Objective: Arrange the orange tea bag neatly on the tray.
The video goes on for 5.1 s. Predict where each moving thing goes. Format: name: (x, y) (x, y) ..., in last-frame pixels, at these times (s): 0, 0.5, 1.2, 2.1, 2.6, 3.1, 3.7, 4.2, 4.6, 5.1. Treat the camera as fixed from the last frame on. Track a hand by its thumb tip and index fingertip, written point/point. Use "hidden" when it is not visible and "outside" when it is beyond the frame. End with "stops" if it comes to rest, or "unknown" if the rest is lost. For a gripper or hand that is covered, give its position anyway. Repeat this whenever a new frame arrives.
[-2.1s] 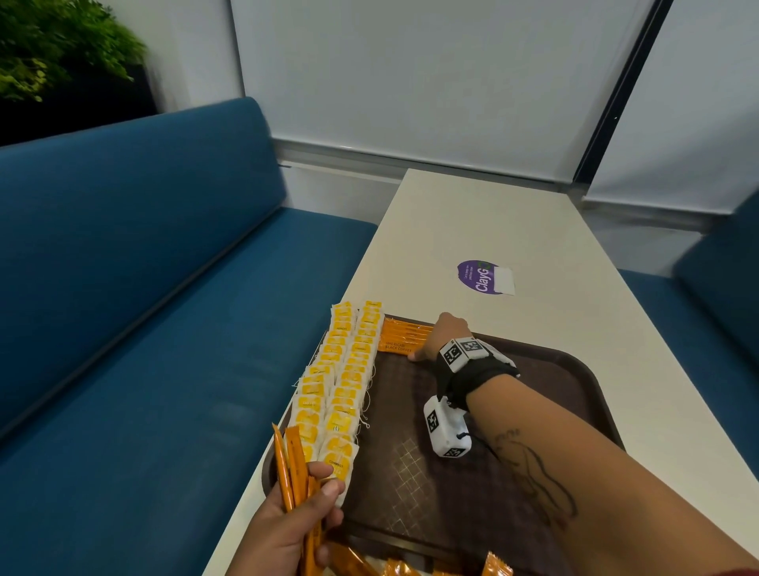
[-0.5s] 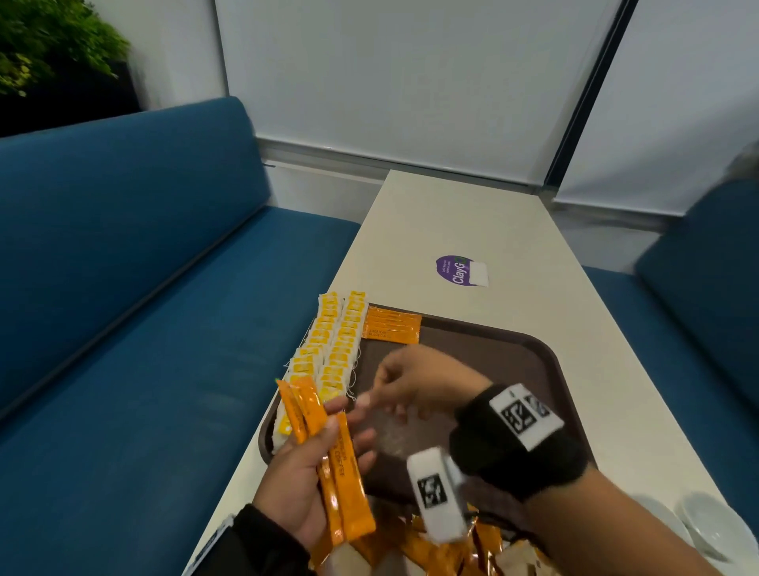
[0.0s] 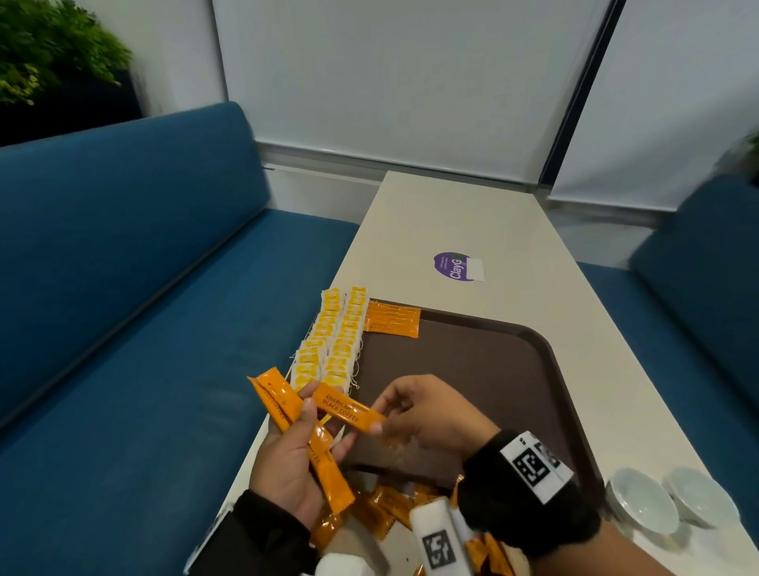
bunch of orange stick sachets: (304, 437) (306, 439) (314, 434) (330, 445) (332, 431) (303, 408) (303, 421) (289, 440) stops
orange stick sachet: (350, 410) (396, 328) (388, 332) (392, 338) (392, 338) (392, 338) hidden hidden hidden hidden
orange stick sachet: hidden hidden hidden (353, 418) (364, 432) (359, 401) (372, 319) (393, 341) (389, 334) (387, 333)
left hand: (312, 396)/(324, 377) (331, 412)/(340, 406) (336, 412)/(353, 409) (366, 426)/(378, 420) (367, 427)/(375, 425) (350, 417)/(343, 395) (332, 392)/(332, 394) (320, 416)/(323, 408) stops
right hand: (370, 430)/(372, 417) (414, 330)/(414, 325) (409, 332)/(412, 327) (353, 380)/(353, 380) (373, 393)/(379, 384) (394, 385)/(385, 362) (390, 350)/(391, 349) (410, 345)/(415, 348) (406, 337)/(413, 337) (403, 341)/(416, 333)

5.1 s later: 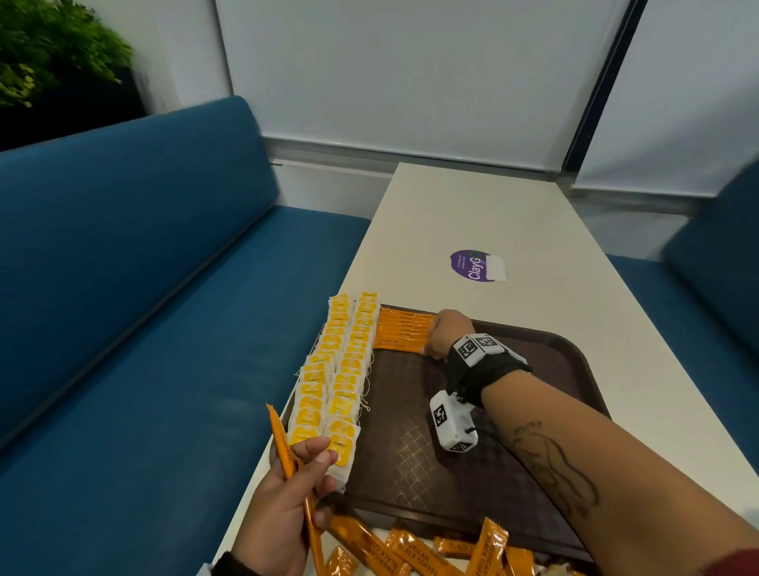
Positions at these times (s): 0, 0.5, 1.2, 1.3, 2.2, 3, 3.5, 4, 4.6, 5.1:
bunch of orange stick sachets: (295, 481) (301, 471) (284, 438) (283, 440) (331, 450) (375, 469) (358, 438) (419, 339) (403, 357) (403, 360)
orange stick sachet: hidden hidden (356, 460) (374, 429) (400, 352) (405, 362) (405, 362) (405, 362) hidden hidden
left hand: (331, 453)/(332, 441) (336, 463)/(340, 431) (330, 433)/(339, 403) (332, 448)/(340, 422) (345, 449)/(364, 467) (377, 465)/(399, 484) (359, 449)/(401, 437) (313, 448)/(330, 425) (293, 464)/(293, 441) (290, 466)/(292, 441)
right hand: (419, 352)/(432, 342) (417, 345)/(436, 339) (370, 485)/(379, 486) (394, 442)/(397, 446) (413, 352)/(428, 352) (408, 372)/(412, 373) (362, 503)/(379, 481) (454, 345)/(451, 348) (415, 357)/(428, 364) (422, 358)/(433, 364)

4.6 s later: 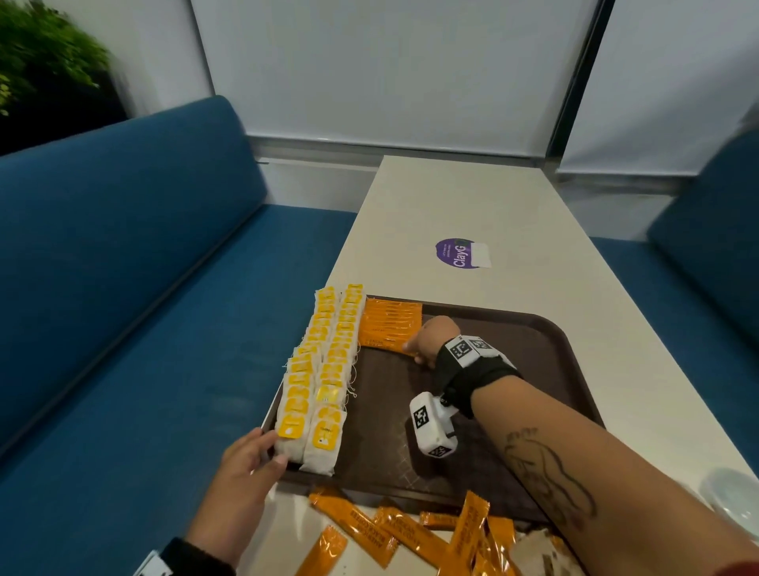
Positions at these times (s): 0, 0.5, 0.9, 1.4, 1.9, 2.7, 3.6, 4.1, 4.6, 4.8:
bunch of orange stick sachets: hidden hidden hidden outside outside (397, 571) (372, 504) (333, 420) (321, 440) (350, 455)
left hand: (282, 451)/(283, 429) (279, 452)/(281, 430) (278, 453)/(282, 431) (287, 463)/(287, 433) outside/(344, 544) outside/(369, 545) (340, 568)/outside (368, 478)/(383, 455) (352, 458)/(367, 476) (374, 483)/(399, 488)
right hand: (400, 344)/(414, 351) (408, 345)/(419, 350) (406, 345)/(420, 342) (406, 338)/(423, 333) outside/(413, 531) outside/(397, 572) (423, 543)/(394, 514) (355, 515)/(339, 488) (391, 507)/(369, 481) (388, 475)/(398, 458)

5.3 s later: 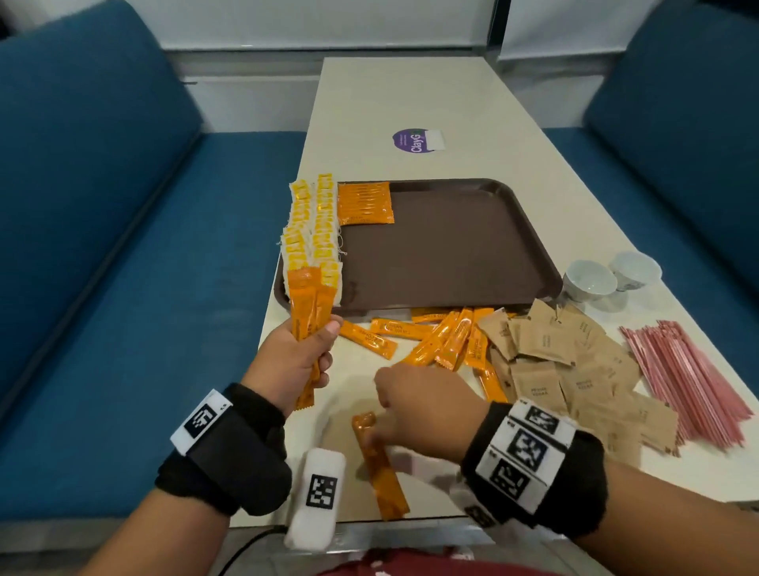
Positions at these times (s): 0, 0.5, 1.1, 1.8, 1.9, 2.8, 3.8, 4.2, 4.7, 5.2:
orange stick sachet: (379, 466) (367, 425) (387, 201) (368, 216) (366, 216) (367, 211) (367, 211) (367, 211) hidden hidden
bunch of orange stick sachets: (308, 330) (305, 349) (332, 309) (327, 324) (328, 325) (326, 336) (331, 300) (328, 297) (313, 306) (321, 328)
orange stick sachet: hidden hidden hidden hidden hidden hidden (350, 265) (362, 248) (372, 198) (367, 216)
left hand: (336, 317)/(344, 321) (333, 346)/(324, 357) (344, 266)/(355, 289) (342, 279)/(356, 285) (342, 280)/(356, 286) (341, 291)/(353, 296) (343, 253)/(370, 259) (360, 258)/(366, 267) (321, 251)/(335, 276) (331, 272)/(345, 287)
right hand: (357, 434)/(381, 398) (369, 433)/(382, 423) (402, 214)/(401, 204) (366, 219)/(378, 214) (366, 225)/(381, 215) (367, 231)/(382, 206) (352, 309)/(356, 284) (361, 283)/(363, 266) (397, 207)/(401, 197) (378, 223)/(381, 213)

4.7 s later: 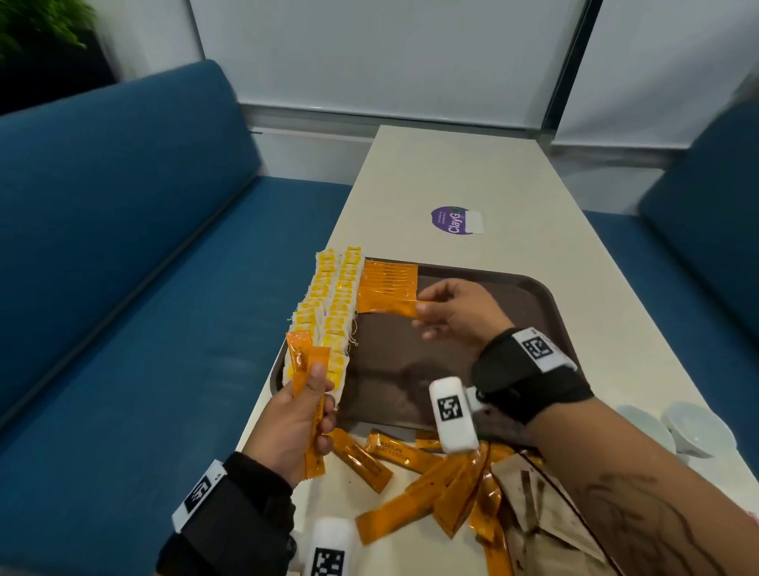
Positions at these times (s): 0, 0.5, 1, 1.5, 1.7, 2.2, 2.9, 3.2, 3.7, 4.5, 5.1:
bunch of orange stick sachets: (311, 398) (315, 418) (321, 423) (324, 417) (336, 417) (321, 426) (313, 429) (313, 430) (318, 434) (317, 424) (332, 423)
orange stick sachet: hidden hidden hidden (336, 414) (351, 415) (368, 405) (387, 318) stops
left hand: (321, 361)/(334, 384) (329, 382)/(344, 398) (339, 398)/(347, 406) (341, 381)/(350, 401) (343, 371)/(364, 395) (361, 405)/(353, 414) (332, 400)/(342, 415) (331, 407)/(339, 414) (335, 413)/(346, 418) (327, 385)/(345, 399) (325, 374)/(356, 376)
right hand: (418, 310)/(423, 301) (399, 311)/(403, 304) (398, 313)/(417, 291) (363, 339)/(372, 334) (356, 362)/(363, 376) (379, 395)/(391, 376) (404, 317)/(404, 312) (394, 315)/(399, 311) (389, 315)/(413, 295) (388, 303)/(406, 291) (353, 473)/(363, 457)

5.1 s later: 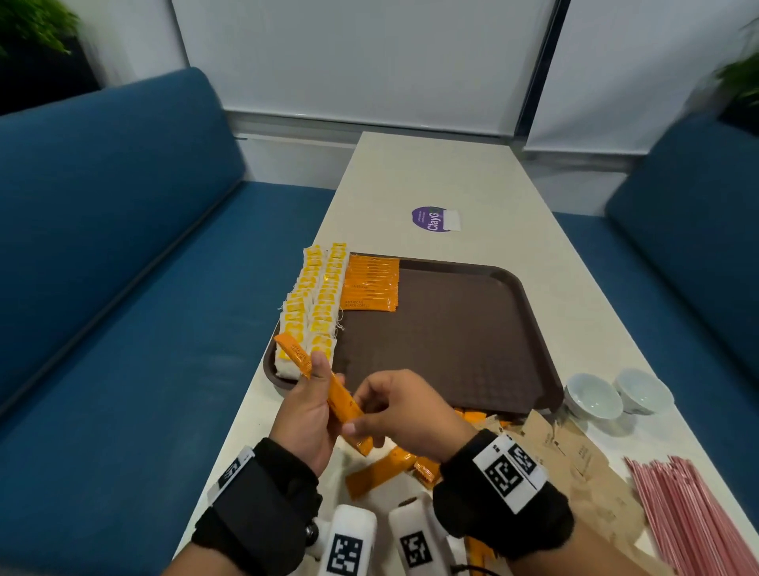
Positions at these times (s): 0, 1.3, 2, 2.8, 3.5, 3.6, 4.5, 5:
bunch of orange stick sachets: (323, 390) (298, 354) (302, 382) (311, 382) (314, 369) (310, 372) (320, 389) (329, 377)
orange stick sachet: (344, 410) (362, 377) (369, 311) (368, 310) (368, 307) hidden hidden hidden
orange stick sachet: hidden hidden hidden (327, 378) (344, 353) (357, 326) (365, 312) (363, 310)
left hand: (315, 346)/(343, 351) (360, 365)/(349, 371) (299, 356)/(328, 389) (328, 378)/(347, 387) (333, 360)/(356, 357) (325, 361)/(350, 363) (330, 376)/(337, 385) (343, 380)/(339, 395)
right hand: (341, 430)/(350, 417) (359, 367)/(361, 345) (371, 309)/(378, 304) (367, 302)/(382, 297) (348, 375)/(355, 353) (368, 339)/(368, 328) (378, 314)/(383, 299) (361, 308)/(372, 296)

